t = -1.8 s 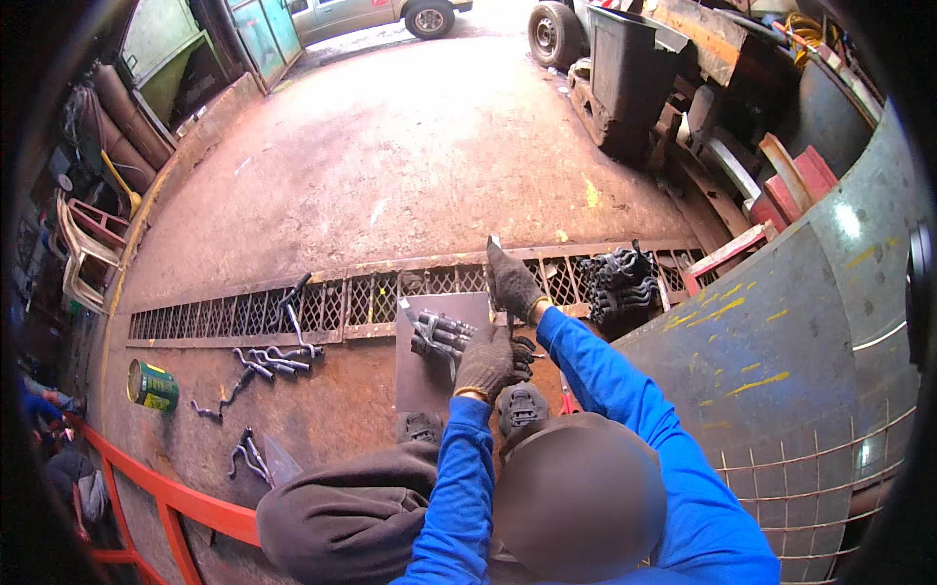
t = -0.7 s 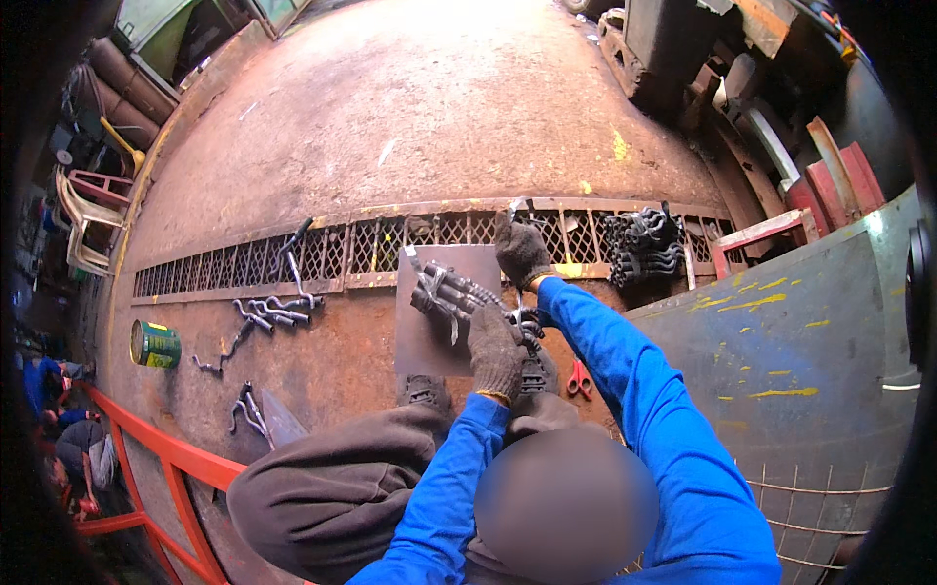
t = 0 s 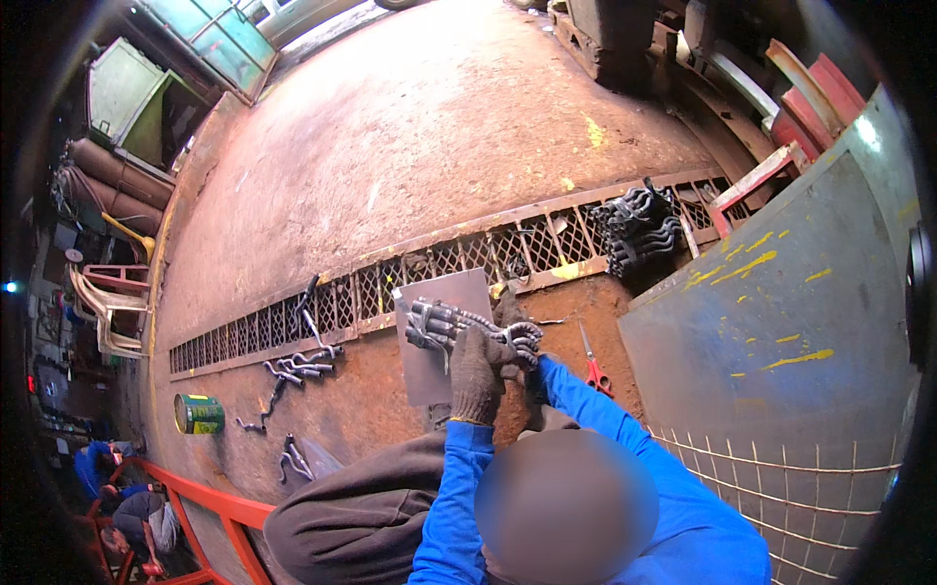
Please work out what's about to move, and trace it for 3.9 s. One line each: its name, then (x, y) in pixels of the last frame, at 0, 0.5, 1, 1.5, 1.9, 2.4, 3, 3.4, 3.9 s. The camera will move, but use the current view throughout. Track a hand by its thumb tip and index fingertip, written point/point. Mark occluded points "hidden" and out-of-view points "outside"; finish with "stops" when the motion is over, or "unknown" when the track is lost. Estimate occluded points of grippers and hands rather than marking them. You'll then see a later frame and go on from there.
black rubber tie strip: (505, 331) (511, 297) (508, 304) (515, 305) (506, 304) (514, 284) (516, 303) (519, 319) (515, 319)
left hand: (478, 327)/(490, 341) (471, 335)/(490, 298) (493, 370)/(522, 355) (517, 369)/(518, 356) (511, 331)/(511, 315) (508, 312)/(504, 309) (520, 345)/(520, 331) (531, 329)/(528, 331) (538, 349)/(533, 346)
right hand: (509, 335)/(505, 323) (499, 333)/(503, 327) (499, 335)/(509, 337) (523, 208)/(522, 235) (557, 256)/(551, 299) (540, 180)/(538, 216) (528, 213)/(525, 244) (493, 265)/(495, 238) (487, 272)/(480, 259)

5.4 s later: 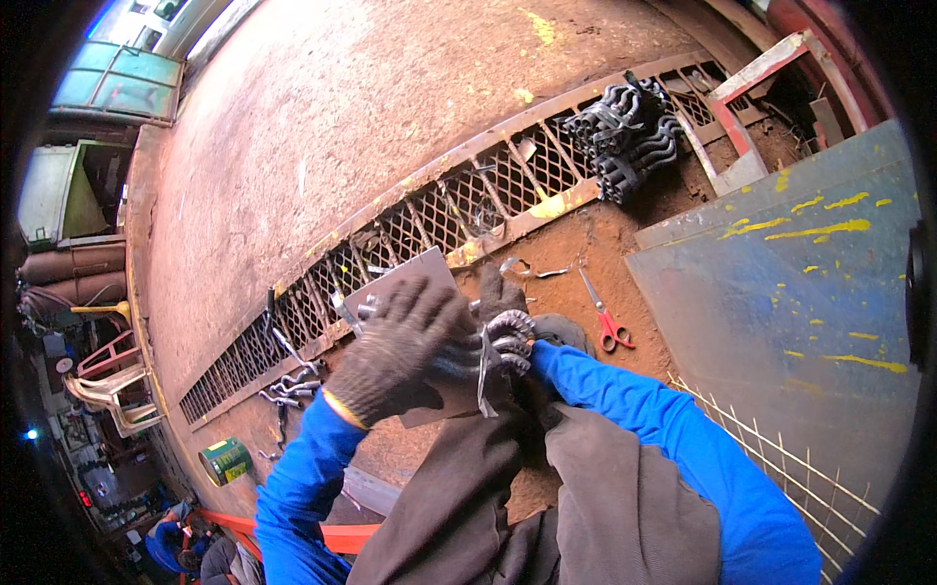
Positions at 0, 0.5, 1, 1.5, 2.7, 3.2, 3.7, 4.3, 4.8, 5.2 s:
bundle of bent metal rods: (466, 351) (436, 331) (419, 314) (436, 299) (434, 294) (438, 292) (428, 320) (423, 323) (418, 318) (418, 315)
black rubber tie strip: (485, 366) (502, 351) (534, 321) (527, 295) (524, 316) (511, 309) (542, 262) (523, 276) (493, 261) (478, 254)
left hand: (445, 384)/(460, 296) (487, 327)/(489, 281) (501, 309)/(477, 263) (499, 306)/(483, 251) (491, 285)/(476, 259) (506, 298)/(478, 259) (530, 279)/(449, 210) (509, 299)/(507, 280) (504, 306)/(453, 243) (514, 310)/(453, 233)
right hand: (503, 309)/(490, 329) (533, 289)/(523, 303) (634, 308)/(633, 341) (558, 335)/(549, 317) (543, 355)/(554, 339) (492, 278)/(490, 257) (496, 219)/(481, 211) (525, 299)/(517, 299) (500, 246)/(491, 243) (466, 182)/(472, 168)

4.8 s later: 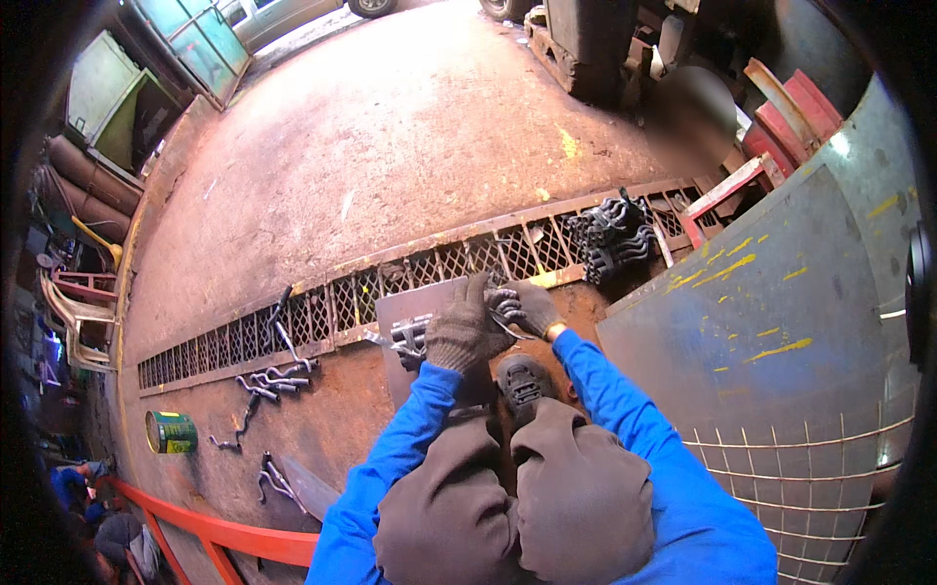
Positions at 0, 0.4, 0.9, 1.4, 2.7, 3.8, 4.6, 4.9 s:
black rubber tie strip: (498, 310) (506, 280) (540, 321) (516, 298) (518, 297) (511, 303) (507, 301) (483, 294)
left hand: (506, 335)/(483, 277) (513, 339)/(483, 271) (526, 329)/(531, 310) (526, 317)/(522, 302) (510, 310)/(505, 304) (504, 309)/(497, 302) (510, 323)/(499, 312) (510, 314)/(498, 301)
right hand: (507, 299)/(499, 296) (512, 230)/(517, 223) (563, 316)/(567, 308) (512, 278)/(516, 260) (533, 300)/(534, 291) (505, 319)/(509, 298) stops

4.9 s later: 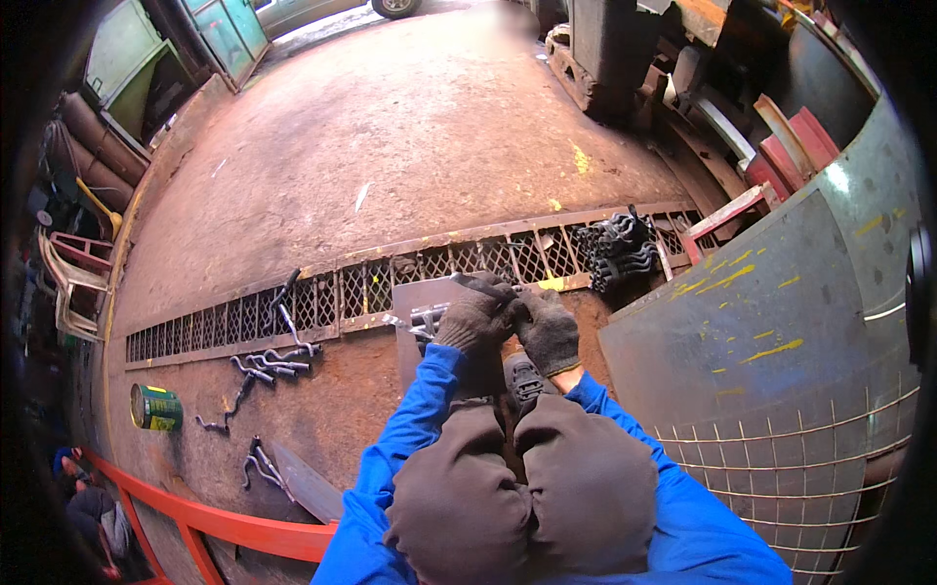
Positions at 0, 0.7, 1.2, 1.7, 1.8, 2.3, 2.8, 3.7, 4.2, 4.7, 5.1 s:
bundle of bent metal rods: (451, 319) (455, 317) (454, 318) (455, 316) (453, 315) (451, 317) (456, 319) (489, 282) (484, 298) (477, 322) (474, 326)
black rubber tie strip: (495, 290) (508, 294) (512, 294) (505, 279) (501, 278) (508, 265) (508, 278) (528, 238) (525, 254) (522, 273) (509, 313)
left hand: (521, 310)/(508, 298) (515, 302)/(509, 302) (511, 282)/(502, 283) (502, 272)/(501, 274) (502, 273)/(499, 272) (509, 278)/(499, 280) (510, 274)/(503, 272) (534, 259)/(529, 249) (517, 253)/(510, 245) (527, 248)/(530, 265) (519, 260)/(516, 274)
right hand: (519, 317)/(522, 295) (533, 312)/(535, 316) (533, 321)/(535, 315) (533, 306)/(529, 301) (529, 298)/(519, 306) (508, 290)/(516, 283) (529, 294)/(535, 291) (532, 288)/(531, 277) (527, 302)/(521, 301) (517, 333)/(510, 326) (525, 349)/(520, 347)

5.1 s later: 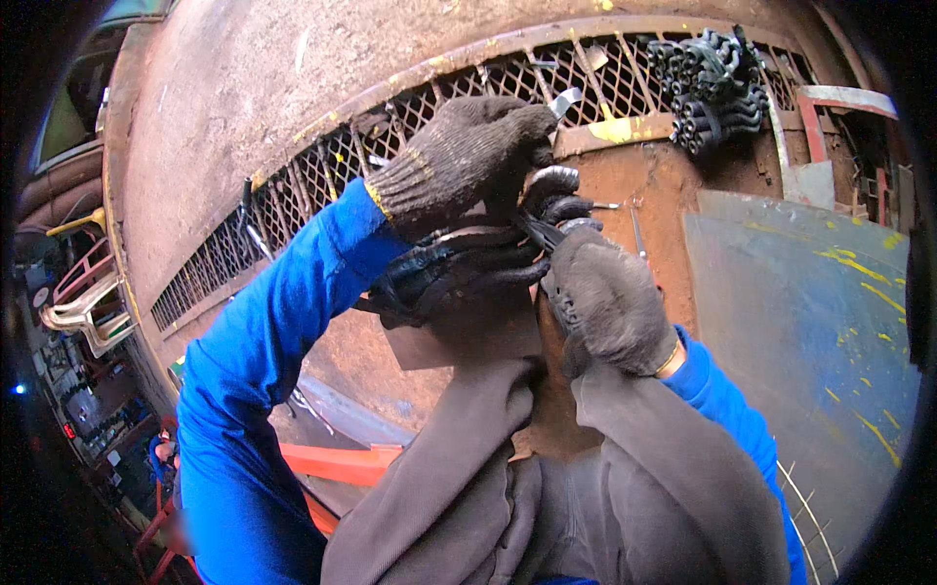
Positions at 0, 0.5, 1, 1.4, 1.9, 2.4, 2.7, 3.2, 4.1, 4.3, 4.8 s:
bundle of bent metal rods: (471, 260) (472, 256) (486, 250) (461, 251) (464, 273) (480, 264) (490, 255) (483, 236) (399, 206) (433, 229) (436, 225)
black rubber tie strip: (536, 227) (535, 228) (525, 225) (549, 181) (531, 144) (524, 168) (498, 161) (434, 165) (420, 195) (450, 231) (447, 229)
left hand: (547, 117)/(545, 139) (546, 116)/(536, 139) (455, 214)/(451, 192) (543, 212)/(545, 196) (537, 183)/(543, 199) (524, 197)/(528, 192) (512, 200)/(529, 200) (437, 189)/(467, 217) (376, 229)/(388, 243) (381, 267)/(399, 253) (393, 265)/(407, 237)
right hand: (567, 295)/(557, 289) (575, 288)/(561, 280) (585, 264)/(596, 200) (579, 286)/(562, 242) (549, 292)/(520, 266) (555, 280)/(538, 241) (563, 282)/(551, 249) (520, 241)/(504, 218) (440, 258)/(434, 251) (490, 290)/(472, 273) (486, 281)/(451, 259)

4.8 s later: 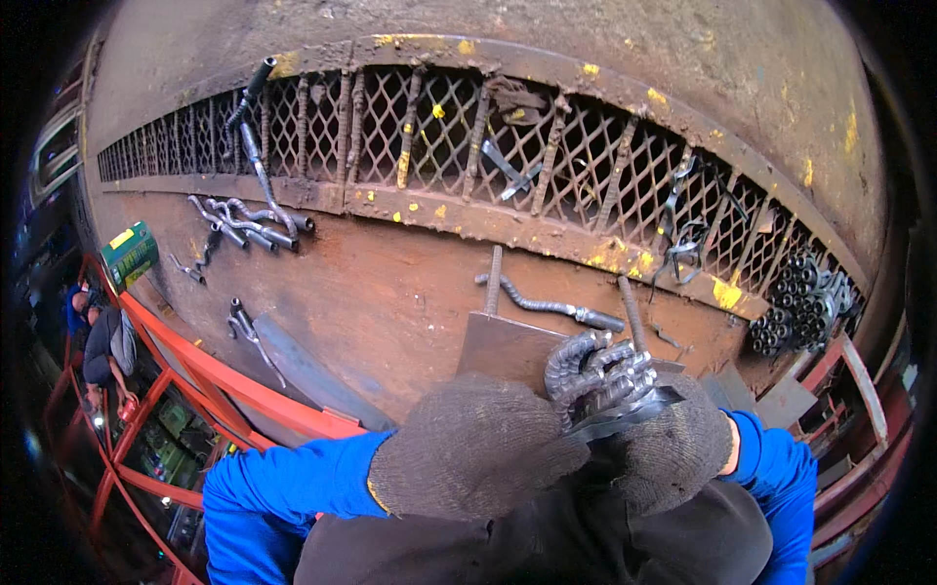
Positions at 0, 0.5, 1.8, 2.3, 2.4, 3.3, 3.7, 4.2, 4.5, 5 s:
bundle of bent metal rods: (586, 395) (577, 403) (560, 440) (562, 405) stops
black rubber tie strip: (600, 421) (517, 402) (596, 432) (568, 414) (565, 415) (562, 419) (580, 419) (564, 411) (551, 407) (567, 414)
left hand: (550, 466)/(574, 436) (550, 438)/(571, 372) (571, 438)/(586, 407) (570, 464)/(579, 438) (567, 476)/(578, 451) (559, 480)/(585, 459) (553, 468)/(582, 437) (553, 481)/(591, 460) (548, 485)/(592, 459) (543, 482)/(582, 460)
right hand: (605, 480)/(576, 427) (616, 467)/(593, 465) (611, 471)/(608, 450) (604, 440)/(585, 420) (607, 438)/(578, 429) (617, 438)/(580, 433) (629, 433)/(596, 431) (611, 434)/(571, 418) (609, 440)/(556, 426) (631, 441)/(587, 423)

